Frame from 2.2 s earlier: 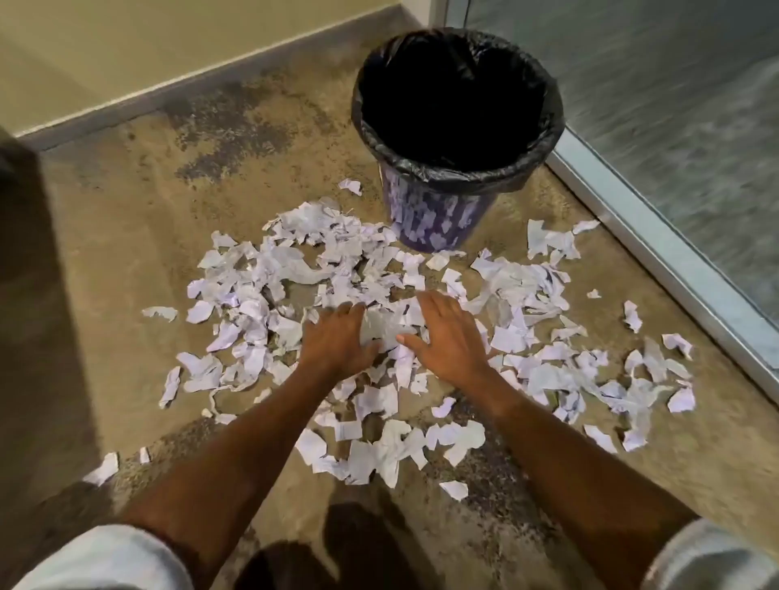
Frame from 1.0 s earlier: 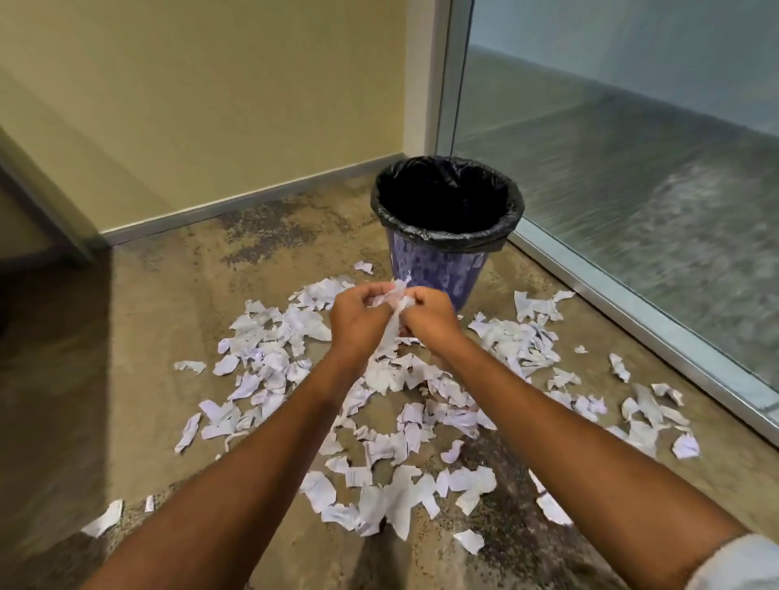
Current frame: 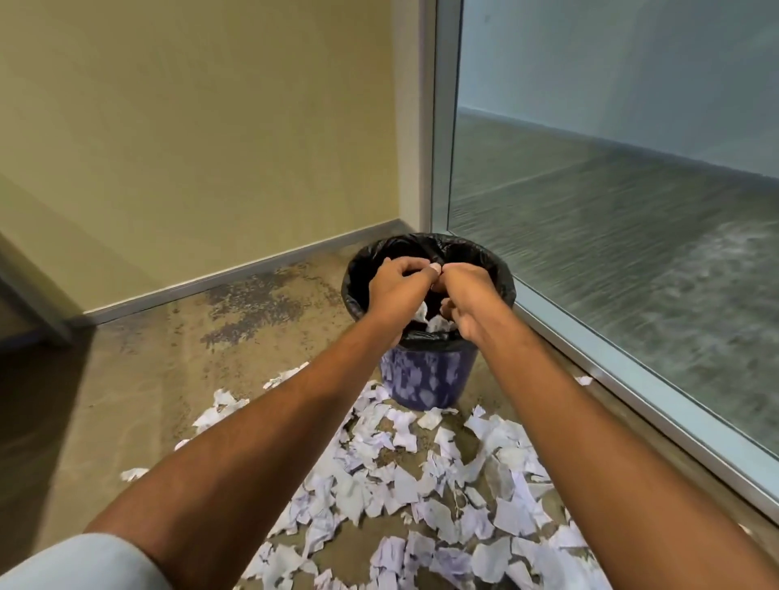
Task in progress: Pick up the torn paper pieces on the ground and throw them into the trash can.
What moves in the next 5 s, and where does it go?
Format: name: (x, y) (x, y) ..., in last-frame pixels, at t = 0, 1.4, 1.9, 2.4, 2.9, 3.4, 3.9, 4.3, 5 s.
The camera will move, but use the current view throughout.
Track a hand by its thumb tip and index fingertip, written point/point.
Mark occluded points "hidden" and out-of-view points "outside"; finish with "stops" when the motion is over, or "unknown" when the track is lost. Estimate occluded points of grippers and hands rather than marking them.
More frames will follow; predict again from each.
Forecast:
bunch of torn paper pieces: hidden (419, 549) (412, 520) (416, 386) (410, 252) (421, 182) (431, 304) hidden hidden
left hand: (439, 264)/(435, 267) (406, 555)/(410, 511) (411, 544)/(417, 516) (406, 404)/(409, 371) (399, 266)/(399, 230) (407, 206)/(405, 172) (387, 294)/(401, 248) (390, 315)/(405, 286) (334, 568)/(329, 527)
right hand: (443, 288)/(430, 277) (424, 574)/(426, 512) (410, 527)/(414, 502) (417, 407)/(414, 371) (412, 273)/(411, 234) (411, 205)/(415, 174) (431, 297)/(427, 281) (420, 308)/(415, 285) (387, 578)/(390, 523)

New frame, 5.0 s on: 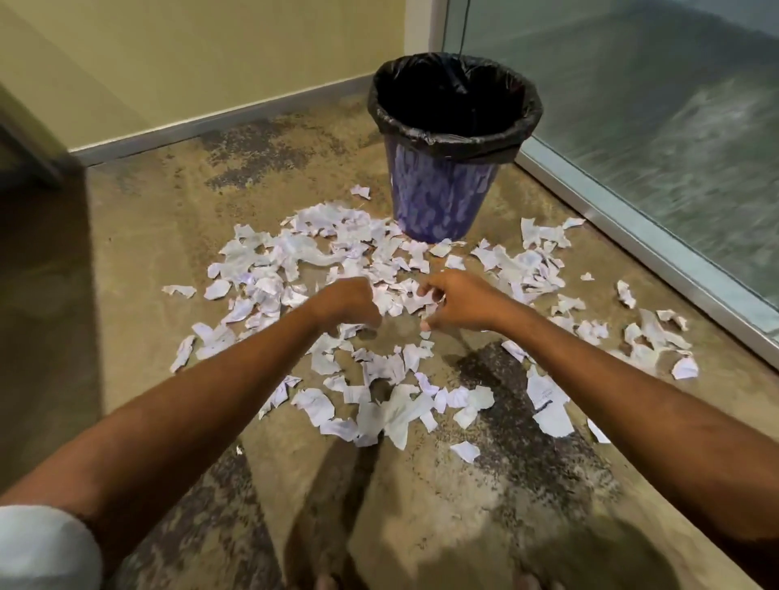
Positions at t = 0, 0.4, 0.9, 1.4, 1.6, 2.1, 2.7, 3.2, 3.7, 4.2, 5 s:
bunch of torn paper pieces: (399, 405) (402, 403) (404, 400) (393, 398) (398, 395) (412, 270) (458, 52) (446, 134) hidden hidden hidden
bunch of torn paper pieces: hidden hidden hidden hidden hidden (397, 406) (397, 406) (397, 406) (397, 406) (397, 406) (377, 428)
left hand: (379, 324)/(370, 305) (383, 432)/(372, 359) (381, 393)/(399, 355) (379, 383)/(382, 369) (376, 380)/(378, 364) (399, 272)/(401, 252) (445, 73)/(440, 39) (439, 99)/(453, 67) (435, 98)/(445, 78) (411, 227)/(414, 218) (359, 427)/(364, 407)
right hand: (423, 328)/(422, 297) (450, 431)/(440, 377) (444, 397)/(432, 381) (405, 409)/(402, 383) (425, 395)/(411, 389) (423, 268)/(423, 254) (469, 71)/(476, 45) (474, 106)/(468, 76) (468, 98)/(465, 75) (420, 217)/(416, 202) (411, 399)/(384, 374)

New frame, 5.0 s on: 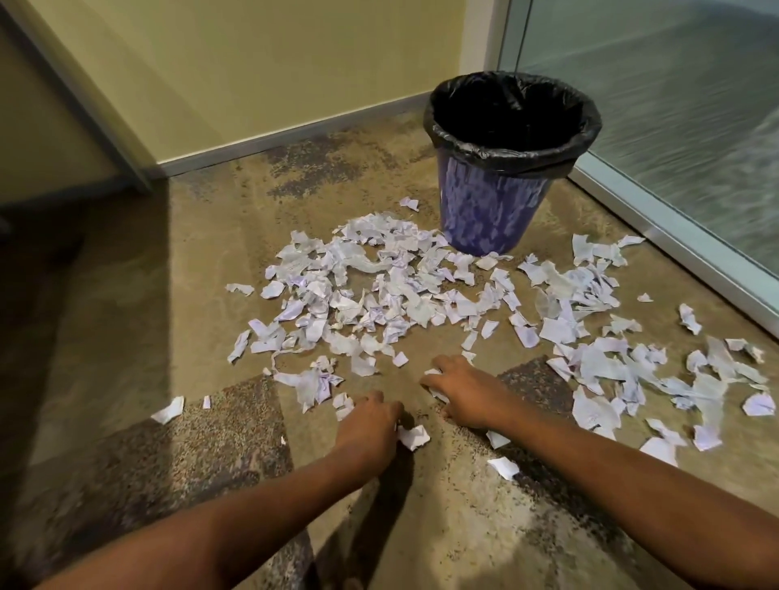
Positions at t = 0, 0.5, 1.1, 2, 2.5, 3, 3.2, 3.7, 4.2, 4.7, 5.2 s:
bunch of torn paper pieces: (414, 434) (446, 437) (476, 446) (467, 342) (493, 153) (515, 71) (503, 103) hidden hidden hidden hidden
left hand: (397, 430)/(403, 410) (434, 475)/(422, 417) (425, 430)/(423, 423) (468, 342)/(457, 335) (493, 136)/(485, 134) (516, 68)/(515, 57) (511, 88)/(522, 74) (502, 88)/(517, 67) (448, 113)/(454, 92) (450, 281)/(436, 255) (405, 362)/(403, 317)
right hand: (450, 407)/(424, 380) (474, 404)/(464, 402) (502, 470)/(481, 431) (469, 350)/(471, 338) (494, 150)/(494, 138) (506, 69)/(515, 59) (511, 86)/(507, 76) (512, 88)/(508, 75) (492, 81)/(485, 77) (460, 195)/(456, 192) (459, 364)/(452, 327)

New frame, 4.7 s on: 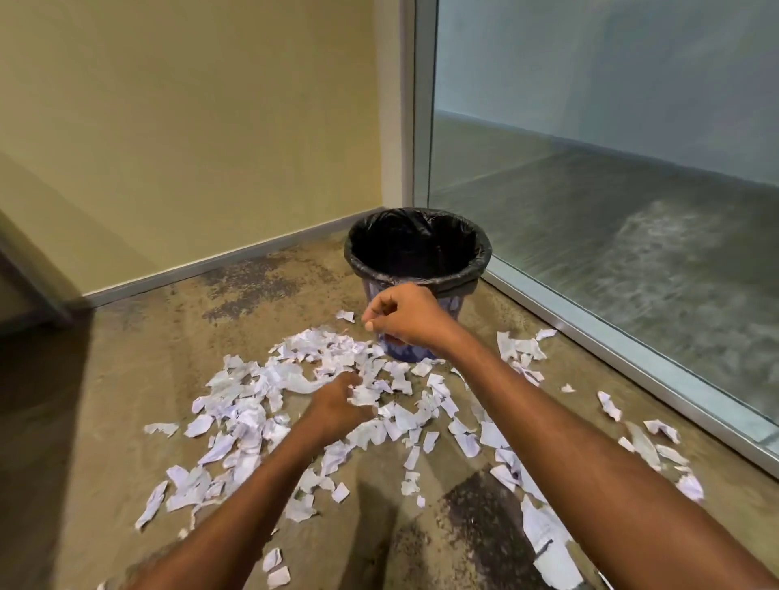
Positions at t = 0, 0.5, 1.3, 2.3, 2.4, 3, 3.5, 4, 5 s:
bunch of torn paper pieces: (396, 420) (396, 420) (396, 420) (389, 420) (387, 421) (381, 399) (372, 296) (408, 235) hidden
left hand: (378, 407)/(363, 379) (344, 498)/(340, 443) (354, 476)/(366, 470) (371, 432)/(376, 419) (369, 430)/(375, 422) (380, 392)/(376, 386) (370, 300)/(369, 297) (400, 239)/(405, 234) (452, 252)/(453, 254)
right hand: (374, 327)/(370, 325) (399, 495)/(389, 450) (435, 459)/(423, 464) (380, 444)/(396, 392) (382, 442)/(390, 394) (382, 409)/(379, 388) (372, 312)/(369, 293) (409, 238)/(398, 235) (445, 261)/(436, 260)

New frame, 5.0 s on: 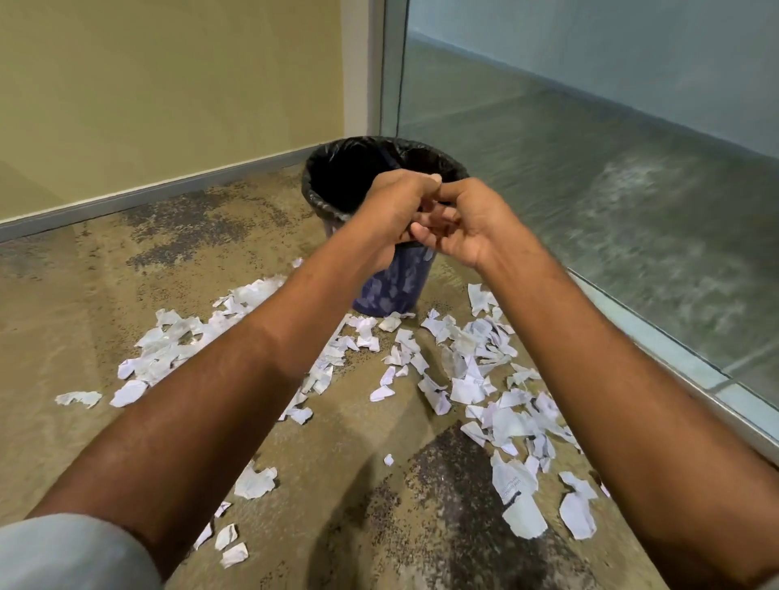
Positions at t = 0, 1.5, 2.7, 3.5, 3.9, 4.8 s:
bunch of torn paper pieces: (517, 444) (539, 455) (502, 433) (464, 411) (443, 403) (449, 218)
left hand: (440, 187)/(439, 191) (516, 484)/(526, 446) (495, 438)/(498, 423) (444, 411)/(436, 394) (440, 401)/(435, 390) (439, 213)/(439, 210)
right hand: (429, 200)/(419, 198) (556, 512)/(561, 502) (488, 460)/(512, 408) (467, 428)/(476, 399) (444, 412)/(440, 399) (458, 239)/(452, 212)

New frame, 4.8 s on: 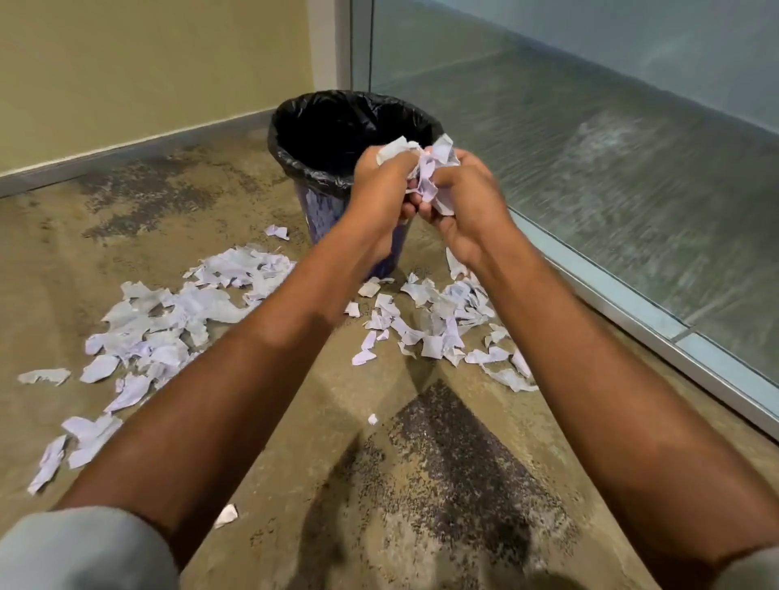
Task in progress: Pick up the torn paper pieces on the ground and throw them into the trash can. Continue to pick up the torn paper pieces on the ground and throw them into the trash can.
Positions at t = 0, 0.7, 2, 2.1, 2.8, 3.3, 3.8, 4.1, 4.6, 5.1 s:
bunch of torn paper pieces: (422, 170) (355, 174) hidden hidden hidden hidden hidden hidden hidden hidden
left hand: (412, 166)/(413, 164) (347, 84)/(355, 107) (354, 358)/(354, 350) (360, 364)/(353, 345) (372, 354)/(379, 342) (372, 340)/(370, 322) (388, 341)/(379, 313) (377, 330)/(380, 318) (375, 335)/(380, 329) (393, 336)/(400, 330)
right hand: (432, 193)/(426, 165) (375, 109)/(377, 115) (385, 428)/(375, 423) (388, 428)/(374, 420) (437, 384)/(431, 377) (429, 363)/(423, 331) (410, 345)/(412, 330) (388, 354)/(398, 312) (395, 348)/(395, 345) (390, 345)/(397, 336)

